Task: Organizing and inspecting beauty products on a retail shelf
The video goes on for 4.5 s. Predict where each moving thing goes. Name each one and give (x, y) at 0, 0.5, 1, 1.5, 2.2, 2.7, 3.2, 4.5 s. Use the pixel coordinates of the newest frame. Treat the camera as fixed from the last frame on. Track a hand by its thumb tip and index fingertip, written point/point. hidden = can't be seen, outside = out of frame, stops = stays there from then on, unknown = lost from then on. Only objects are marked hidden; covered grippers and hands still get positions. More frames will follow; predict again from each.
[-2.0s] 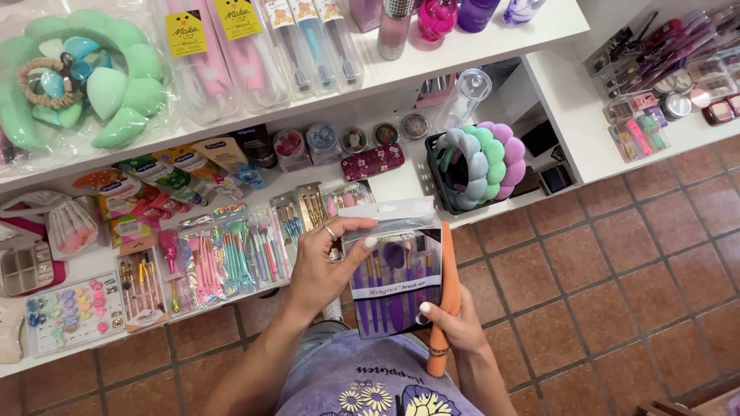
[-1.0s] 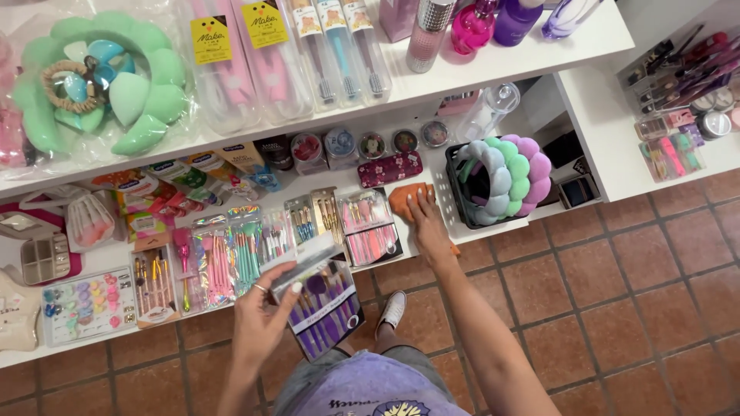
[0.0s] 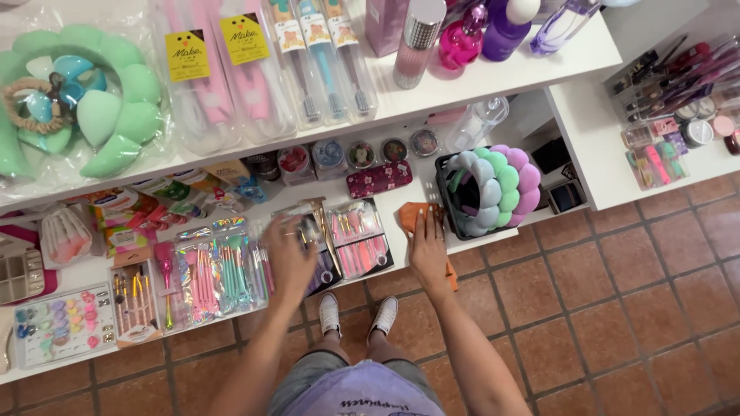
purple makeup brush set: (310, 248) (300, 241) (300, 241) (300, 241) (300, 241) (300, 241) (300, 241) (416, 253)
orange cloth: (419, 225) (419, 200) (411, 197) (407, 207) (459, 321) (461, 336) (433, 299) (446, 319)
magenta floral case: (379, 178) (382, 175) (368, 184) (372, 242) (404, 192) (389, 176) (383, 179) (383, 179)
left hand: (314, 243)/(301, 217) (383, 189)/(392, 156) (377, 210)/(353, 166) (379, 254)/(361, 223) (399, 208)/(417, 172) (377, 186)/(396, 162) (359, 225)/(356, 200) (414, 295)/(426, 267)
right hand: (411, 231)/(418, 210) (412, 205)/(419, 181) (392, 193)/(385, 180) (392, 207)/(380, 193) (463, 334)/(448, 315) (468, 351)/(456, 329) (443, 313)/(427, 294) (454, 304)/(445, 287)

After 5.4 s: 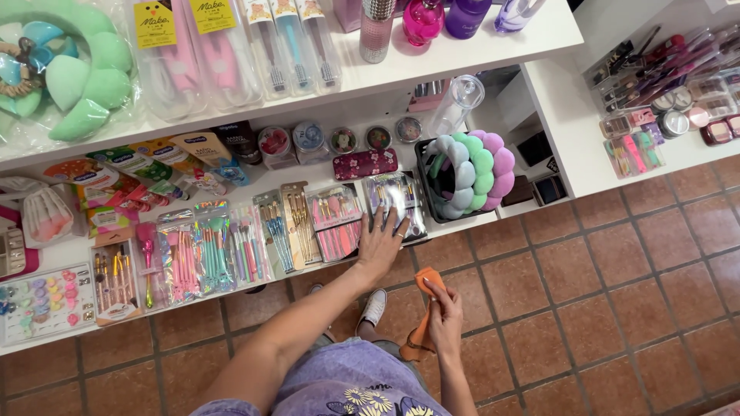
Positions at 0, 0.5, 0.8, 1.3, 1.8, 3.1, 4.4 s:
orange cloth: (425, 306) (420, 306) (412, 302) (405, 270) (377, 268) (385, 242) (412, 306)
pink makeup brush set: (336, 223) (336, 223) (336, 223) (336, 223) (336, 223) (319, 235) (359, 269)
left hand: (382, 254)/(408, 214) (399, 248)/(407, 215) (395, 246)/(401, 214) (369, 255)/(344, 221) (344, 250)/(319, 224) (327, 266)/(299, 235) (341, 279)/(339, 253)
right hand: (435, 297)/(427, 282) (428, 294)/(418, 279) (422, 290)/(411, 275) (413, 274)/(406, 248) (381, 257)/(364, 234) (387, 234)/(391, 206) (382, 255)/(380, 240)

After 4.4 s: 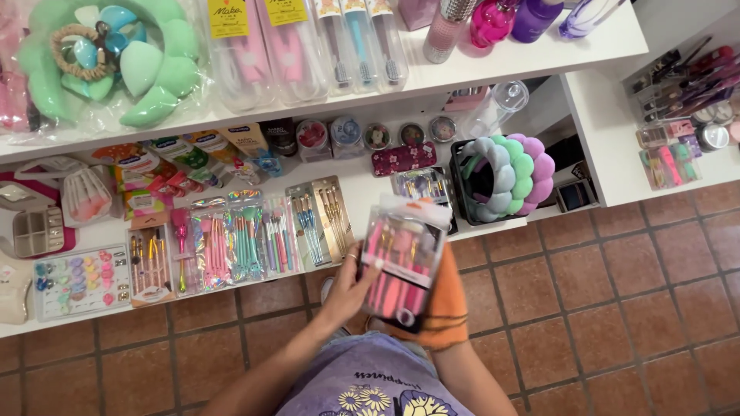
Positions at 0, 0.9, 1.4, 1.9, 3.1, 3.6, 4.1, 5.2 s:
orange cloth: (445, 303) (383, 213) (365, 203) (385, 242) (421, 296) (425, 297) (421, 297) (416, 287)
pink makeup brush set: (402, 263) (319, 258) (314, 261) (337, 255) (373, 215) stops
left hand: (381, 272)/(377, 247) (291, 259)/(294, 260) (297, 246)/(294, 255) (314, 257)/(313, 257) (356, 219)/(348, 211) (376, 231)/(348, 206) (389, 238)/(357, 203) (334, 268)/(342, 265)
right hand: (418, 251)/(414, 235) (372, 210)/(366, 191) (349, 196)/(344, 173) (365, 237)/(356, 221) (435, 313)/(420, 297) (438, 317)/(423, 299) (434, 312)/(419, 296) (425, 255)/(407, 249)

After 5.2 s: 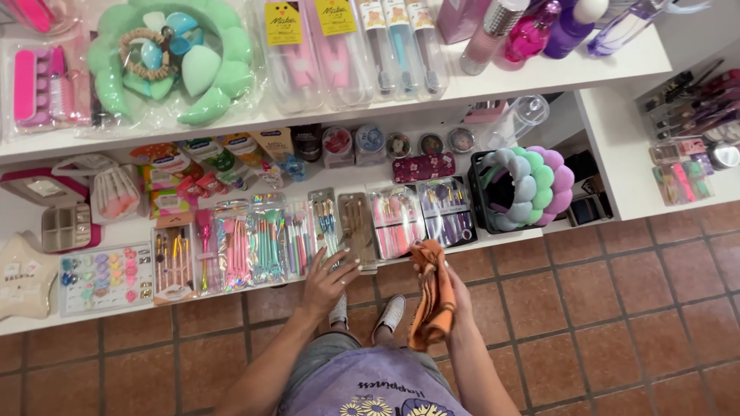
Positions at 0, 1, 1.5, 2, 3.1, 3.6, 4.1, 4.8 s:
orange cloth: (431, 295) (460, 279) (482, 281) (522, 260) (366, 223) (351, 206) (333, 218) (362, 282)
gold brush pack: (356, 229) (456, 253) (474, 259) (411, 235) (393, 211) stops
blue brush pack: (325, 223) (325, 223) (325, 223) (325, 223) (326, 227) (297, 243) (288, 253) (304, 239)
left hand: (352, 273)/(359, 271) (411, 352)/(418, 339) (420, 311)/(417, 293) (396, 267)/(391, 266) (337, 273)/(334, 252) (283, 281)/(284, 259) (274, 291)/(273, 269) (281, 281)/(285, 258)
right hand: (441, 263)/(422, 257) (463, 248)/(459, 231) (482, 253)/(487, 242) (540, 253)/(546, 244) (362, 250)/(354, 228) (342, 225)/(339, 196) (330, 228)/(320, 203) (373, 296)/(356, 279)

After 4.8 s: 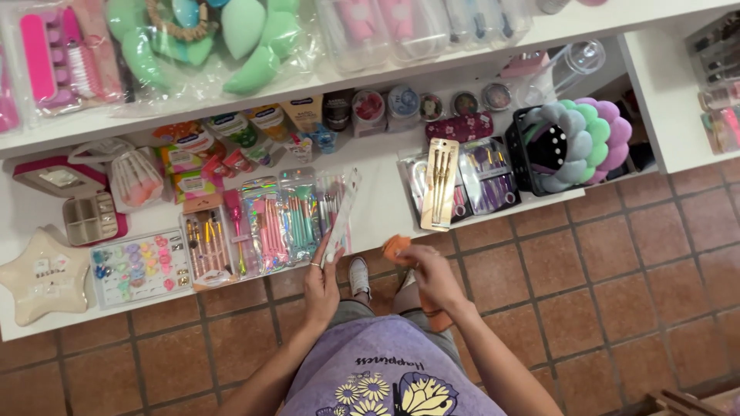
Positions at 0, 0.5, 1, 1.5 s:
orange cloth: (405, 257) (399, 308) (408, 321) (442, 238)
blue brush pack: (342, 216) (428, 228) (400, 245) (413, 355)
left hand: (326, 261)/(327, 237) (396, 270)/(401, 272) (387, 228)/(391, 224) (417, 271)/(424, 279)
right hand: (417, 269)/(399, 254) (413, 248)/(414, 228) (426, 276)/(424, 281) (427, 303)/(430, 264)

